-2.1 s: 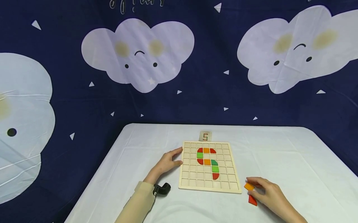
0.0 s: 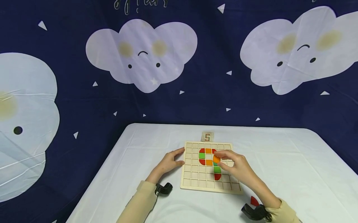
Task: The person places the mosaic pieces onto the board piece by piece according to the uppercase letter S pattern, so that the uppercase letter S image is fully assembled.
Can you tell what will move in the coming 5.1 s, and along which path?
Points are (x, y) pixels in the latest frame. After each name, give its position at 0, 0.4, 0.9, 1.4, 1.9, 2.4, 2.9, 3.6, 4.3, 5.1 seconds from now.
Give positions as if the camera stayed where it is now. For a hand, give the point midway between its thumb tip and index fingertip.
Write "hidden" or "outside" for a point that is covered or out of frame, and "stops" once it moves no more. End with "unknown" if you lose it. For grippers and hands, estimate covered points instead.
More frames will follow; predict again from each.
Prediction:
orange square mosaic tile: (216, 159) (210, 165) (207, 175) (210, 176) stops
red quarter-circle mosaic tile: (254, 201) (254, 201) (254, 201) (254, 201) (254, 201) (254, 201) (254, 201) (254, 187) (248, 174) (252, 177)
right hand: (217, 159) (210, 165) (206, 174) (208, 175) (216, 169) (253, 175) (250, 196) (252, 187) (246, 170) (254, 175)

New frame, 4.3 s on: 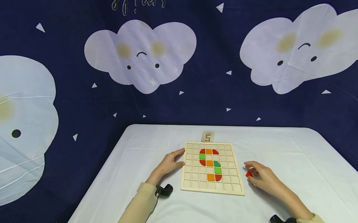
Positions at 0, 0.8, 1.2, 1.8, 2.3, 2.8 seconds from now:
red quarter-circle mosaic tile: (249, 175) (253, 178) (252, 178) (251, 172) (227, 157) (207, 164)
right hand: (247, 171) (255, 176) (250, 177) (253, 171) (230, 157) (208, 164)

